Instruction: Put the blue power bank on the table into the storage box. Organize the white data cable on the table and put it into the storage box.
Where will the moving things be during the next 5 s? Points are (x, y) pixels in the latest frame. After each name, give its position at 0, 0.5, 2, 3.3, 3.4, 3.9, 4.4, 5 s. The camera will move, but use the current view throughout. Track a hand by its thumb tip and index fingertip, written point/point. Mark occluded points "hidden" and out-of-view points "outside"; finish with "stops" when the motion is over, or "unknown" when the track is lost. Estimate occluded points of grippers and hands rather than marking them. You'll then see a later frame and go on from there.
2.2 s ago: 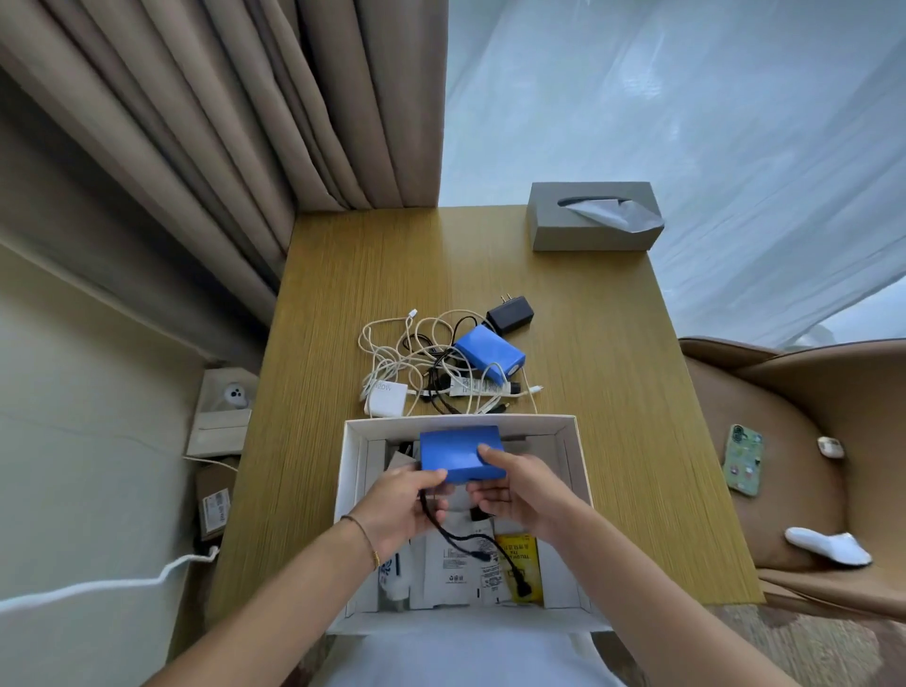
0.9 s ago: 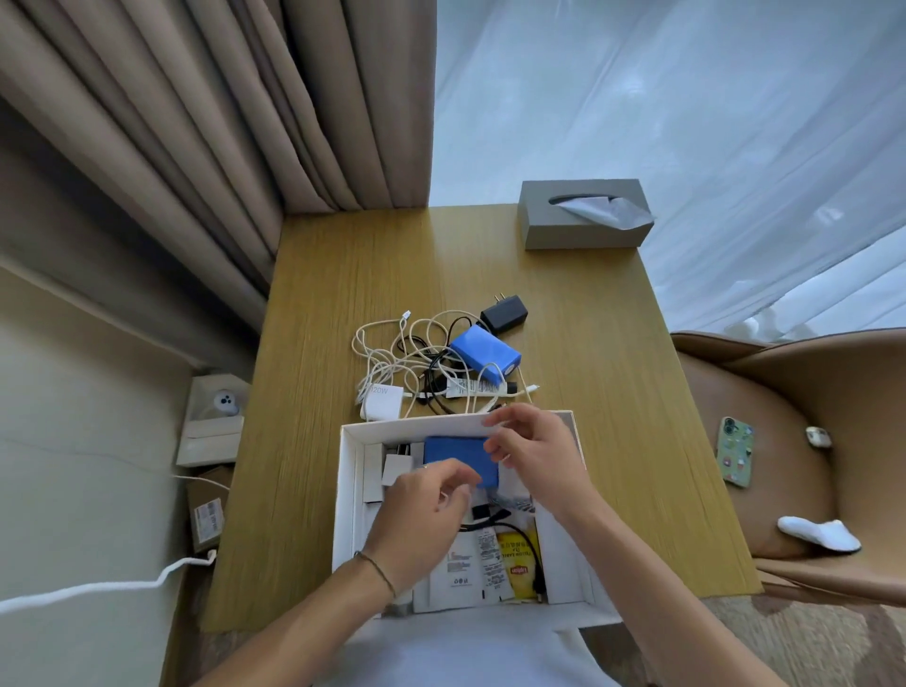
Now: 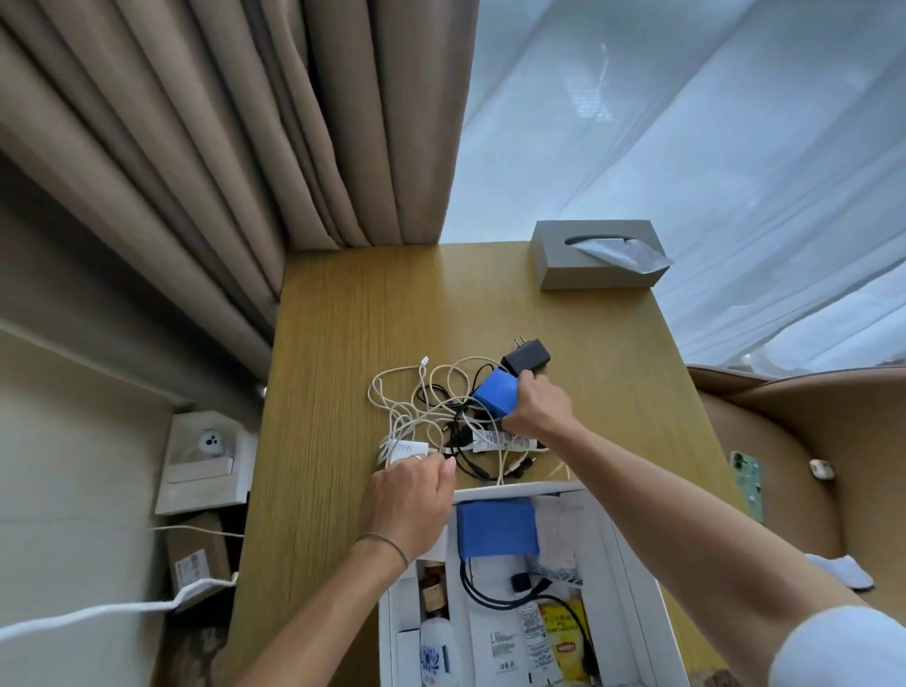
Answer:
blue power bank with white label: (497, 394) (531, 374) (528, 664) (517, 668) stops
left hand: (446, 454)/(437, 492) (440, 446)/(448, 480) (478, 500)/(481, 539) (515, 549)/(498, 551) (518, 554)/(503, 551) (516, 571)/(517, 569) (455, 464)/(466, 462) (405, 418)/(406, 425)
right hand: (508, 423)/(521, 393) (538, 417)/(549, 358) (544, 646)/(538, 619) (545, 583)/(563, 618) (552, 596)/(566, 624) (557, 566)/(565, 589) (529, 418)/(521, 424) (483, 434)/(475, 441)

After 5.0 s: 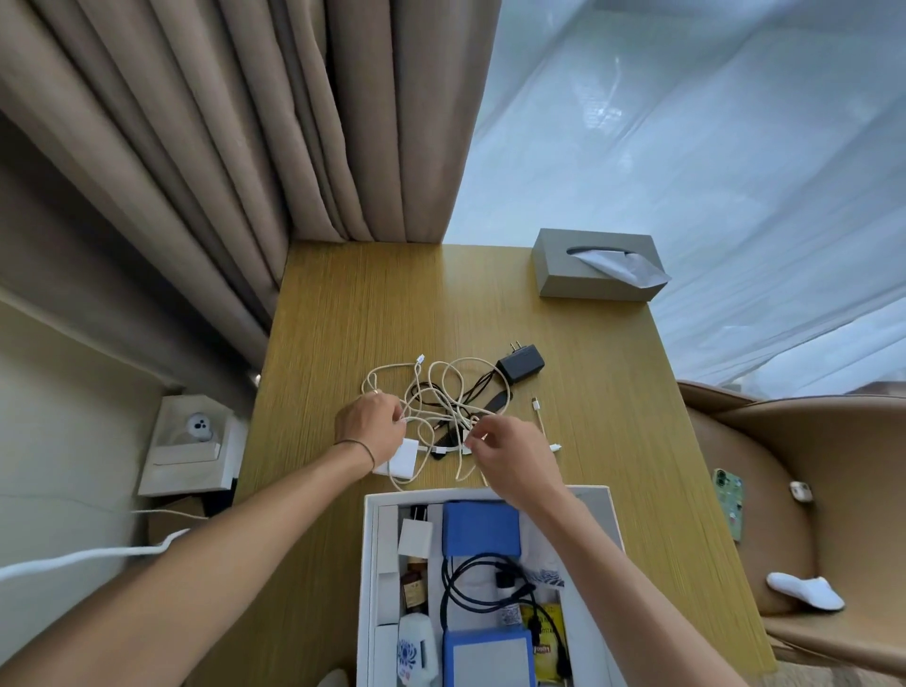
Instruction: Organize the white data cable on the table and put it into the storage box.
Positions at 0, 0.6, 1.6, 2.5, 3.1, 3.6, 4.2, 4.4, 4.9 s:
white data cable: (399, 382) (399, 394) (398, 404) (447, 305) (342, 466) (529, 485) (438, 475) (537, 585) (576, 684)
left hand: (398, 414)/(398, 421) (419, 407)/(399, 437) (336, 255)/(360, 286) (286, 211)/(431, 238) (103, 254)/(185, 247) (522, 371)/(499, 438) (365, 348)/(394, 372) (502, 426)/(508, 452) (565, 526)/(551, 528)
right hand: (474, 435)/(465, 441) (449, 412)/(452, 366) (487, 450)/(499, 482) (434, 365)/(411, 405) (518, 401)/(520, 433) (516, 372)/(531, 420) (566, 447)/(554, 472) (527, 520)/(507, 541) (548, 519)/(567, 517)

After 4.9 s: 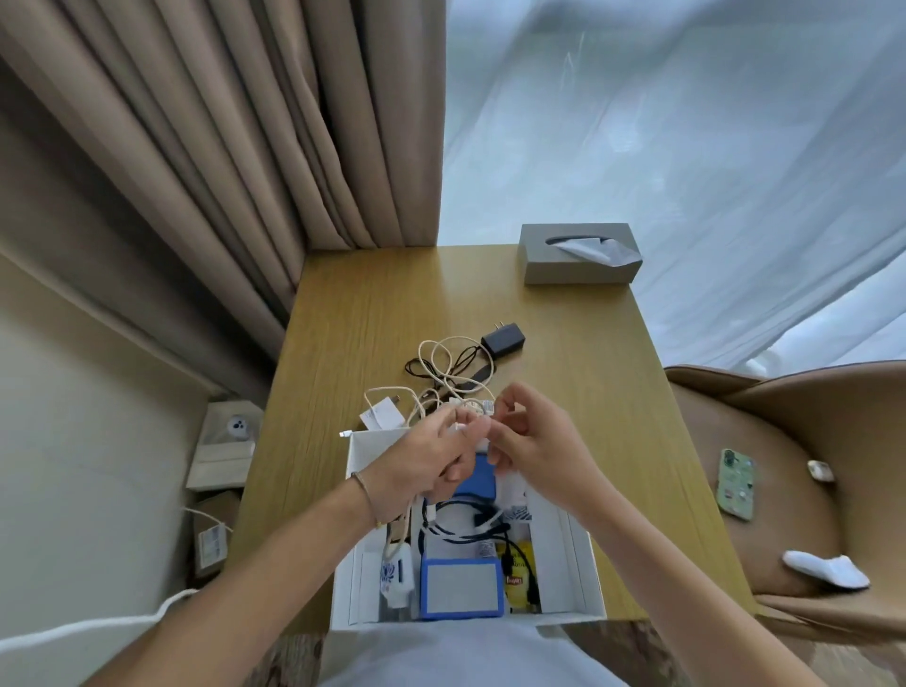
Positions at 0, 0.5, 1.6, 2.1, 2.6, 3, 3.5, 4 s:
white data cable: (453, 489) (478, 534) (476, 552) stops
long white data cable: (399, 399) (399, 399) (423, 403) (389, 349) (349, 377) (405, 399) (439, 408) (327, 383)
left hand: (488, 421)/(486, 434) (485, 518)/(471, 469) (462, 415)/(456, 444) (338, 278)/(361, 309) (255, 268)/(287, 304) (451, 365)/(407, 404) (474, 396)/(469, 417) (278, 314)/(296, 359)
right hand: (480, 423)/(499, 424) (502, 480)/(490, 489) (479, 411)/(462, 378) (419, 351)/(420, 399) (493, 360)/(484, 381) (433, 359)/(454, 389) (445, 357)/(455, 387) (480, 404)/(493, 434)

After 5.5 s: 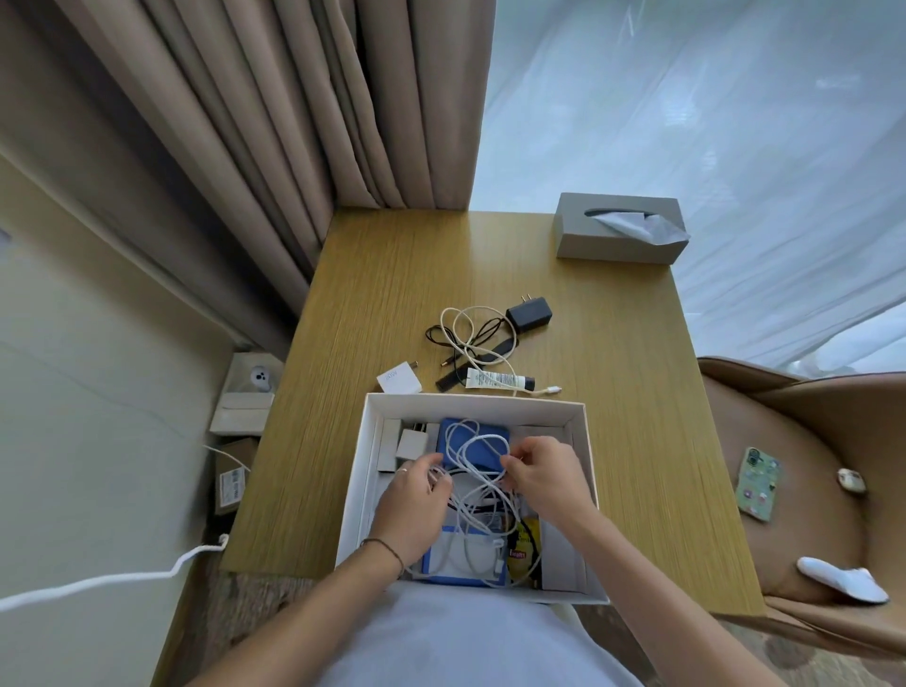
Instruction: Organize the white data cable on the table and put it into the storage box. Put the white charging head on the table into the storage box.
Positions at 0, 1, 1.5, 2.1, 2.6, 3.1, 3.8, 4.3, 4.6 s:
white charging head: (399, 380) (396, 374) (393, 358) (361, 340) (361, 330) (373, 359) (383, 439) (451, 483) (496, 499)
black comb: (474, 364) (474, 364) (448, 373) (488, 353) (418, 326) (433, 309) (434, 434) (474, 427) (492, 432)
left hand: (444, 470)/(441, 448) (407, 377)/(394, 353) (409, 372)/(393, 359) (366, 333)/(380, 346) (364, 325)/(381, 329) (375, 342)/(393, 352) (397, 428)/(387, 411) (469, 507)/(461, 450) (507, 524)/(504, 470)
right hand: (504, 454)/(501, 470) (470, 350)/(458, 362) (458, 360)/(448, 360) (440, 369)/(437, 365) (418, 343)/(420, 342) (455, 280)/(463, 287) (445, 426)/(438, 426) (499, 413)/(481, 411) (544, 429)/(520, 426)

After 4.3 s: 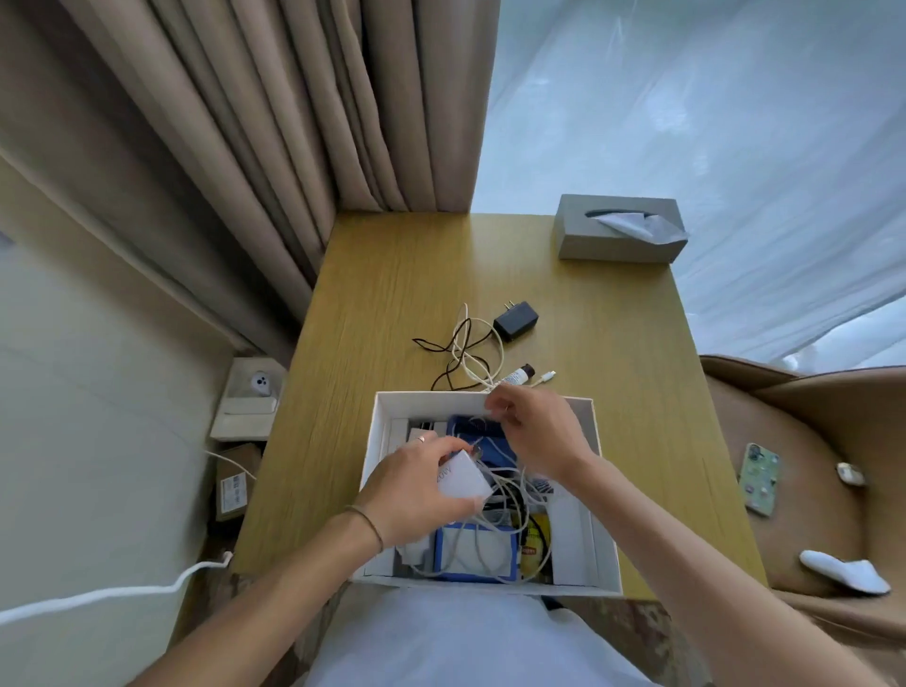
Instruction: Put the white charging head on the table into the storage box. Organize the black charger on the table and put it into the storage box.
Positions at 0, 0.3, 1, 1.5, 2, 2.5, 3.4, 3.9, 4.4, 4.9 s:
white USB cable: (476, 351) (476, 351) (476, 351) (476, 351) (480, 339) (477, 348) (489, 312) (474, 282) (455, 370) (465, 419)
white charging head: (464, 479) (506, 495) (505, 504) stops
black comb: (484, 424) (501, 428) (517, 427) stops
small white tube with black cap: (515, 378) (515, 378) (515, 378) (498, 392) (534, 358) (565, 385) (493, 454) stops
left hand: (483, 501)/(472, 446) (519, 518)/(515, 465) (510, 436)/(514, 426) (468, 342)/(475, 344) (485, 358)/(499, 367) (486, 383)/(495, 381) (514, 291)/(499, 297) (483, 179)/(491, 213) (480, 323)/(489, 271) (438, 375)/(455, 353)
right hand: (508, 409)/(490, 408) (554, 424)/(531, 422) (556, 345)/(537, 345) (523, 369)/(513, 364) (544, 350)/(552, 338) (582, 352)/(586, 349) (515, 387)/(505, 389) (500, 298)/(551, 237) (421, 366)/(429, 288) (458, 452)/(441, 410)

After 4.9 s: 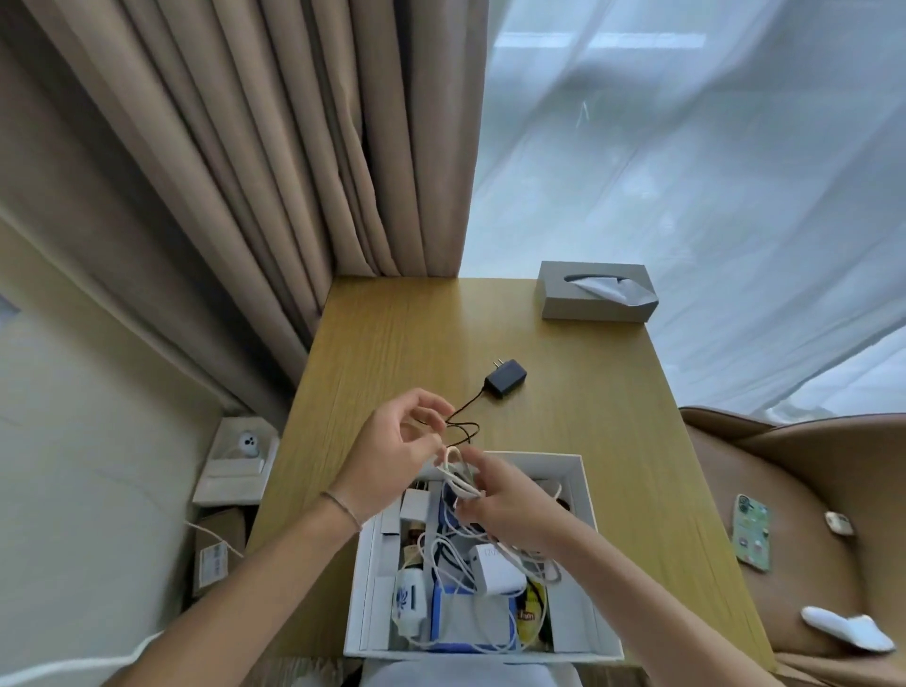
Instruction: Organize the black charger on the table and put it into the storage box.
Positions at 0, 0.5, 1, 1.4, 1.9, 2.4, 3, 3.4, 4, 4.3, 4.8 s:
white USB cable: (460, 479) (453, 582) (470, 560) stops
black charger with cord: (505, 378) (505, 378) (505, 378) (504, 377) (509, 370) (536, 324) (526, 328) (541, 316) (517, 355) (528, 427) (493, 377)
left hand: (435, 436)/(450, 416) (399, 470)/(416, 469) (431, 410)/(445, 411) (474, 390)/(471, 385) (500, 378)/(494, 392) (529, 312)/(535, 326) (549, 259)/(529, 289) (550, 294)/(537, 272) (527, 337)/(545, 347) (548, 425)/(540, 401) (502, 364)/(488, 366)
right hand: (455, 513)/(438, 470) (467, 612)/(443, 537) (458, 490)/(463, 428) (529, 407)/(522, 399) (531, 400)/(523, 391) (472, 370)/(482, 348) (517, 338)/(524, 306) (550, 312)/(542, 308) (555, 407)/(586, 420) (552, 381)/(579, 402) (502, 432)/(509, 475)

